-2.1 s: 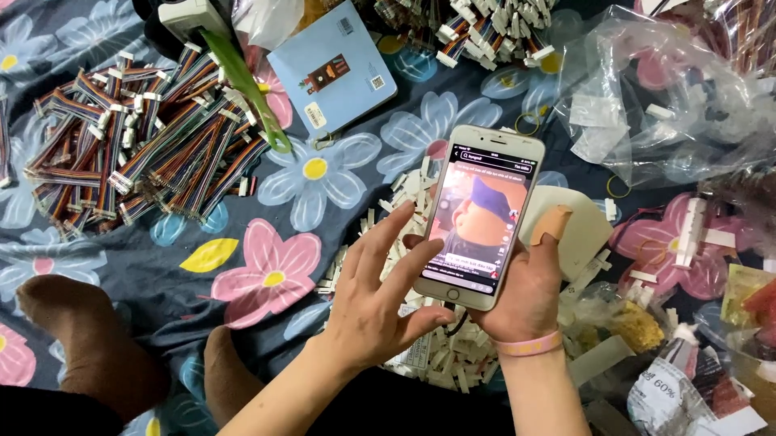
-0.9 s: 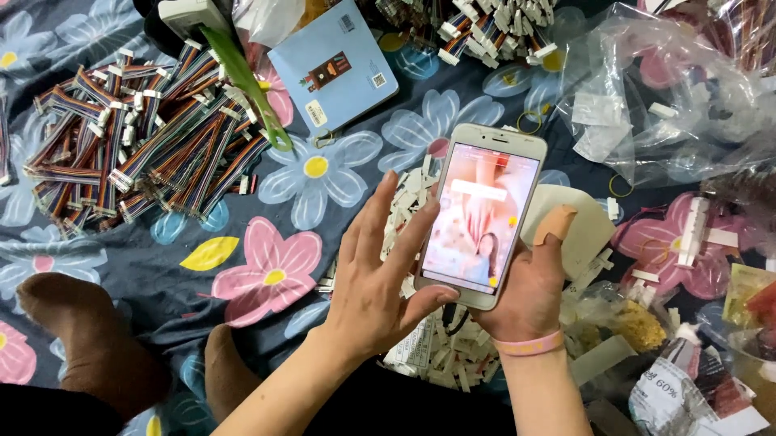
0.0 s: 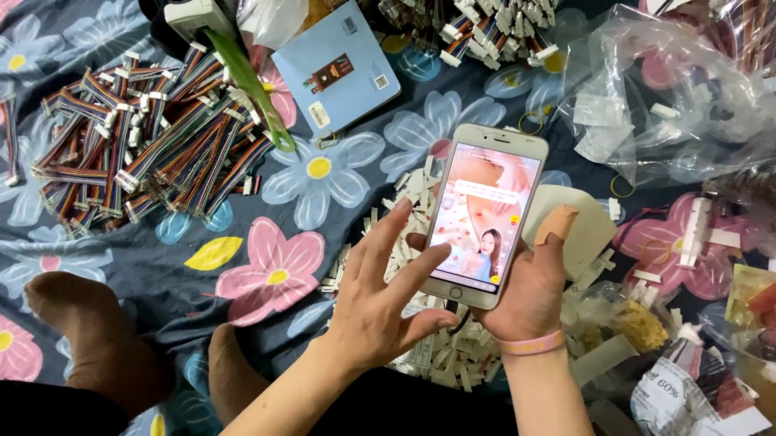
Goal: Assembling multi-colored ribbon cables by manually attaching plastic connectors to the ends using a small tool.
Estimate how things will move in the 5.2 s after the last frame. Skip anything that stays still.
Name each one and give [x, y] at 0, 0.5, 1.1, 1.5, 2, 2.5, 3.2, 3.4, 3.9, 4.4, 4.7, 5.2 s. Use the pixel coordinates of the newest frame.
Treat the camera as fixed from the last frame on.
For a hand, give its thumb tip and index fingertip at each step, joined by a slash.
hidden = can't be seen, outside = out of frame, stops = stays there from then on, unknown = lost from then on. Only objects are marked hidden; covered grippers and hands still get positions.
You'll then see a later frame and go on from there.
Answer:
white smartphone: [481, 217] [480, 217] [470, 221] stops
left hand: [451, 321]/[444, 248] [449, 317]/[443, 244] [398, 235]/[417, 222] [405, 245]/[414, 209] [409, 253]/[420, 230] [408, 243]/[429, 226] [409, 247]/[427, 235] [409, 249]/[427, 237] [421, 255]/[429, 242] [418, 251]/[430, 246] [423, 256]/[430, 247] [430, 254]/[437, 248]
right hand: [571, 214]/[462, 180] [569, 214]/[463, 180] [516, 208]/[465, 180] [516, 210]/[462, 184] [525, 211]/[457, 182] [512, 206]/[466, 179] [515, 207]/[466, 184] stops

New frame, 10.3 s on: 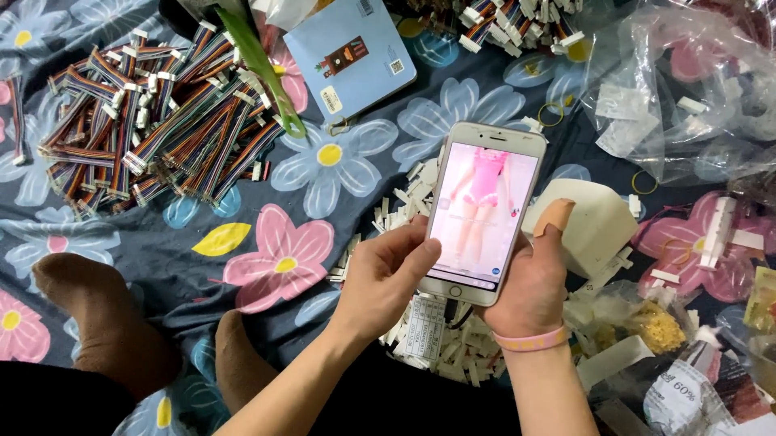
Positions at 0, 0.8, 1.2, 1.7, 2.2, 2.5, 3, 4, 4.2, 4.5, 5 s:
white smartphone: [481, 213] [481, 214] [481, 213] [481, 213] [467, 208] [364, 129] [340, 123] stops
left hand: [438, 240]/[450, 241] [438, 223]/[454, 264] [443, 240]/[456, 241] [441, 243]/[454, 242] [415, 227]/[437, 224] [336, 152]/[355, 156] [340, 196]/[340, 178] [366, 261]/[358, 221] [378, 267]/[373, 229] [384, 272]/[378, 236] [385, 265]/[377, 228]
right hand: [543, 211]/[479, 182] [553, 202]/[484, 179] [550, 199]/[484, 179] [552, 201]/[486, 183] [540, 202]/[471, 179] [519, 205]/[487, 202] [501, 286]/[498, 279] [556, 221]/[556, 206] outside outside outside

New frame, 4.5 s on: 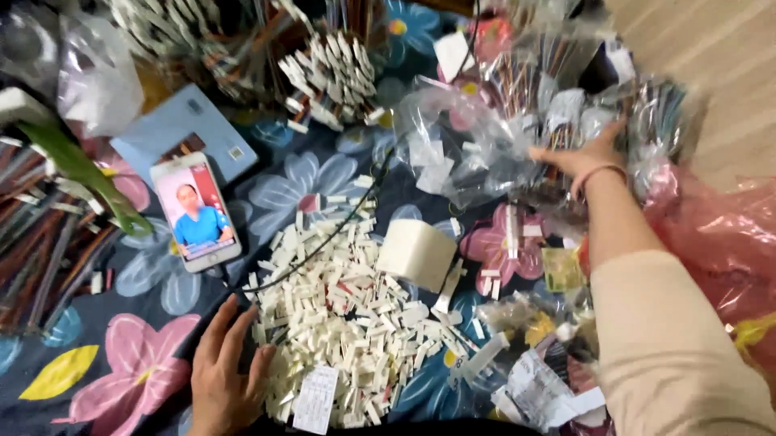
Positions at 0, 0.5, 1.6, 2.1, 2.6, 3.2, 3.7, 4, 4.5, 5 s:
clear bag of ribbon cables: [572, 145] [657, 182] [261, 404] [274, 389] [289, 370] outside stops
yellow-green banknote: [561, 268] [561, 268] [561, 268] [561, 268] [560, 269] [177, 420] hidden hidden hidden hidden
red plastic bag: [720, 248] [720, 248] [720, 248] [736, 301] outside outside hidden hidden hidden hidden
left hand: [266, 347]/[253, 313] [261, 341]/[246, 308] [225, 424]/[244, 394] unknown
right hand: [532, 151]/[624, 120] [709, 135]/[695, 121] [554, 376]/[559, 336] [605, 314]/[654, 294] [560, 272]/[585, 278] outside/[221, 406] [373, 273]/[365, 280] [393, 290]/[382, 292] [390, 299]/[379, 295] [420, 303]/[406, 296]

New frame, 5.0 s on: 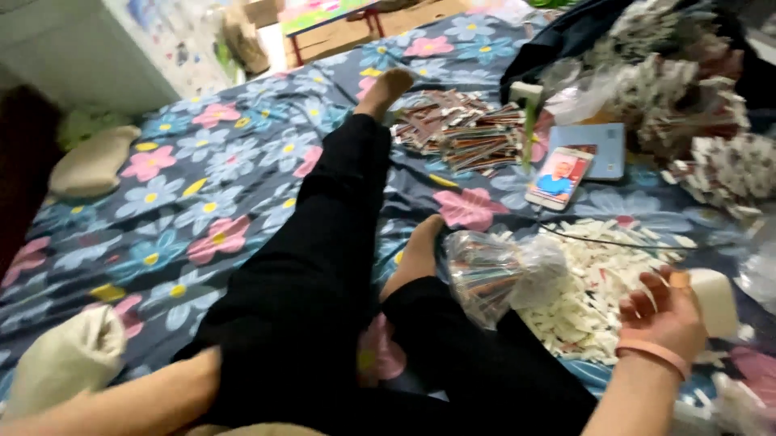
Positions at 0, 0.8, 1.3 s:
left hand: [393, 71]/[403, 84] [388, 77]/[391, 87] [478, 230]/[480, 239]
right hand: [676, 272]/[666, 267] [583, 259]/[586, 263] [526, 256]/[554, 252]

